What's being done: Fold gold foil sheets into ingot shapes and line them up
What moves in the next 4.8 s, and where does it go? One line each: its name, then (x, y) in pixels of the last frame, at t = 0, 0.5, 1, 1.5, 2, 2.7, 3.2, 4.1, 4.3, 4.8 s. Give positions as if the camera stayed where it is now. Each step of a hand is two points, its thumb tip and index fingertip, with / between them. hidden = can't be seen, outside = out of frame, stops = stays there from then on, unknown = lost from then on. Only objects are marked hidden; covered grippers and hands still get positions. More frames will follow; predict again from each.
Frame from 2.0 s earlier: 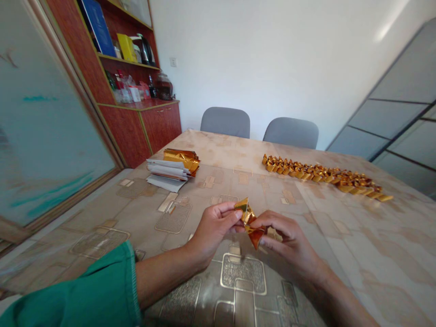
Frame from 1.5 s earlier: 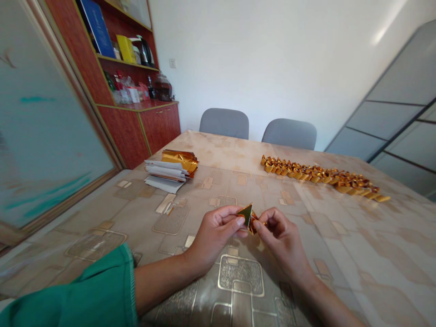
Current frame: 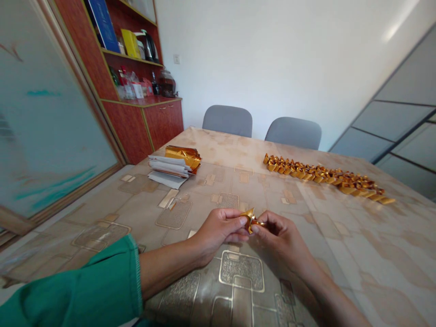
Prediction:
left hand: (254, 220)/(252, 224) (252, 219)/(251, 224) (253, 220)/(253, 225) (252, 219)/(252, 224) (250, 217)/(251, 222) (256, 229)/(251, 226) (255, 223)/(249, 220) (253, 221)/(251, 224) (252, 220)/(250, 222) (252, 217)/(252, 217)
right hand: (253, 225)/(258, 234) (252, 226)/(260, 229) (250, 230)/(256, 224) (255, 227)/(258, 225) (253, 229)/(255, 223) (250, 228)/(257, 225) (251, 225)/(259, 225) (251, 226)/(253, 221) (251, 226)/(256, 222) (252, 226)/(257, 223)

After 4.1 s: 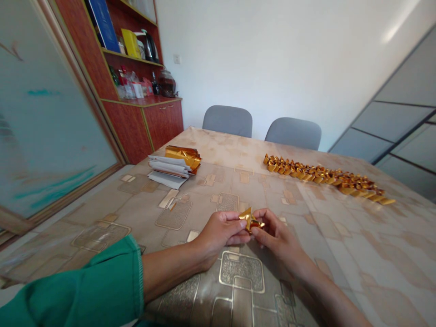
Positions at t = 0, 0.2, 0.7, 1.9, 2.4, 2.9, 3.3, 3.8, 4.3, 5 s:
folded gold foil sheet: (249, 220) (250, 219) (249, 216) (250, 217) (249, 218) (251, 221) (249, 220) (250, 221) (250, 221) (247, 211)
left hand: (254, 222)/(252, 224) (253, 221)/(251, 222) (252, 218)/(253, 217) (251, 218)/(252, 218) (251, 216)/(250, 218) (255, 221)/(255, 224) (255, 221)/(253, 223) (256, 226)/(256, 225) (255, 223)/(251, 216) (250, 215)/(242, 216)
right hand: (252, 226)/(253, 222) (251, 226)/(256, 222) (252, 227)/(257, 224) (255, 224)/(256, 231) (252, 229)/(248, 231) (252, 228)/(252, 231) (253, 225)/(252, 228) (253, 224)/(256, 229) (253, 222)/(255, 224) (252, 215)/(254, 223)

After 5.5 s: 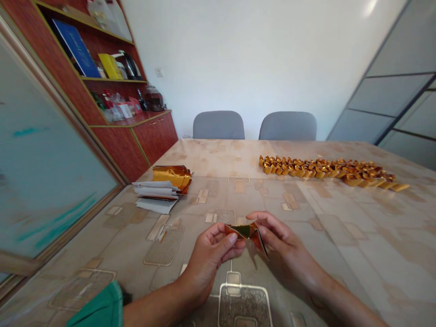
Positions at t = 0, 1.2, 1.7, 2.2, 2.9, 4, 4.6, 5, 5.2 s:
folded gold foil sheet: (246, 233) (249, 233) (250, 235) (248, 231) (243, 224) (241, 253) (237, 254) (238, 255) (244, 248)
left hand: (242, 233)/(236, 234) (244, 243)/(233, 223) (239, 236)/(240, 230) (239, 235)/(236, 218) (227, 228)/(225, 234) (232, 265)/(242, 268) (230, 254)/(233, 244) (229, 254)/(237, 234) (233, 244)/(229, 255)
right hand: (258, 228)/(248, 221) (255, 228)/(253, 229) (254, 236)/(251, 217) (256, 237)/(248, 228) (263, 229)/(256, 233) (249, 256)/(248, 259) (254, 257)/(246, 249) (253, 259)/(248, 258) (253, 249)/(256, 261)

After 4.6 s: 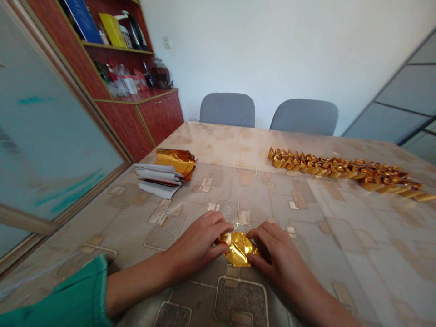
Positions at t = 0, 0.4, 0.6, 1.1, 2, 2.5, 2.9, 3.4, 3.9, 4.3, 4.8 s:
folded gold foil sheet: (238, 248) (238, 249) (246, 246) (247, 264) (246, 252) (247, 252) (245, 259) (257, 228) (247, 240) (238, 227) (238, 223)
left hand: (231, 247)/(234, 238) (229, 247)/(239, 229) (235, 240)/(230, 250) (233, 280)/(238, 273) (228, 275)/(245, 263) (244, 250)/(240, 247) (244, 258)/(241, 256) (249, 235)/(247, 250) (250, 237)/(248, 246) (240, 222)/(239, 221) (248, 234)/(243, 232)
right hand: (254, 252)/(247, 244) (254, 254)/(249, 254) (257, 248)/(259, 260) (259, 273)/(257, 275) (254, 244)/(254, 247) (257, 245)/(255, 244) (250, 253)/(252, 258) (260, 227)/(263, 219) (257, 218)/(259, 218) (254, 239)/(239, 230) (245, 242)/(249, 245)

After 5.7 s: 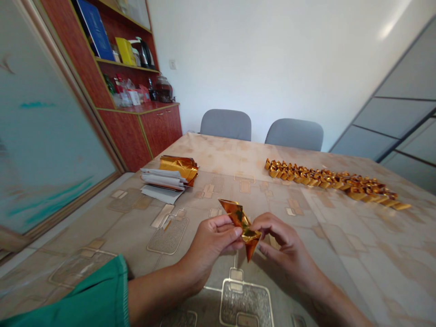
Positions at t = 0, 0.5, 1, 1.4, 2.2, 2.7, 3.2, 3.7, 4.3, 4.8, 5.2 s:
left hand: (249, 230)/(247, 226) (251, 231)/(248, 232) (252, 231)/(250, 233) (250, 232)/(248, 235) (250, 234)/(248, 235) (247, 231)/(233, 224) (251, 240)/(239, 239) (244, 236)/(255, 237) (242, 221)/(232, 225) (243, 225)/(234, 226) (245, 225)/(235, 226)
right hand: (253, 242)/(250, 236) (251, 233)/(254, 239) (249, 234)/(253, 240) (247, 237)/(252, 243) (244, 239)/(252, 235) (249, 234)/(259, 251) (251, 235)/(252, 241) (255, 231)/(255, 239) (251, 232)/(250, 225) (252, 242)/(246, 228) (258, 241)/(257, 233)

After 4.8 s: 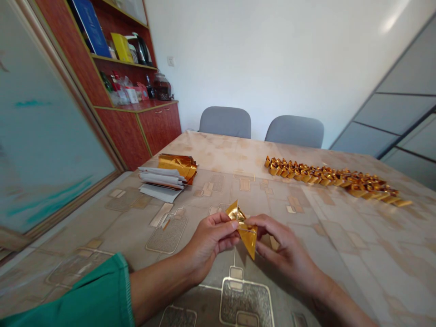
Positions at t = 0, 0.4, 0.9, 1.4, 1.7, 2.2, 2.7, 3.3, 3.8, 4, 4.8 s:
left hand: (243, 223)/(234, 224) (245, 224)/(234, 225) (248, 228)/(236, 230) (250, 232)/(238, 234) (251, 231)/(242, 232) (252, 234)/(244, 239) (250, 230)/(242, 234) (249, 229)/(243, 233) (252, 237)/(246, 235) (250, 232)/(245, 232) (248, 230)/(247, 227)
right hand: (252, 240)/(245, 227) (258, 240)/(257, 232) (253, 248)/(248, 247) (251, 233)/(256, 243) (250, 228)/(258, 240) (247, 233)/(256, 243) (252, 234)/(254, 237) (251, 234)/(255, 236) (248, 234)/(258, 245) (253, 236)/(257, 244) (249, 238)/(255, 248)

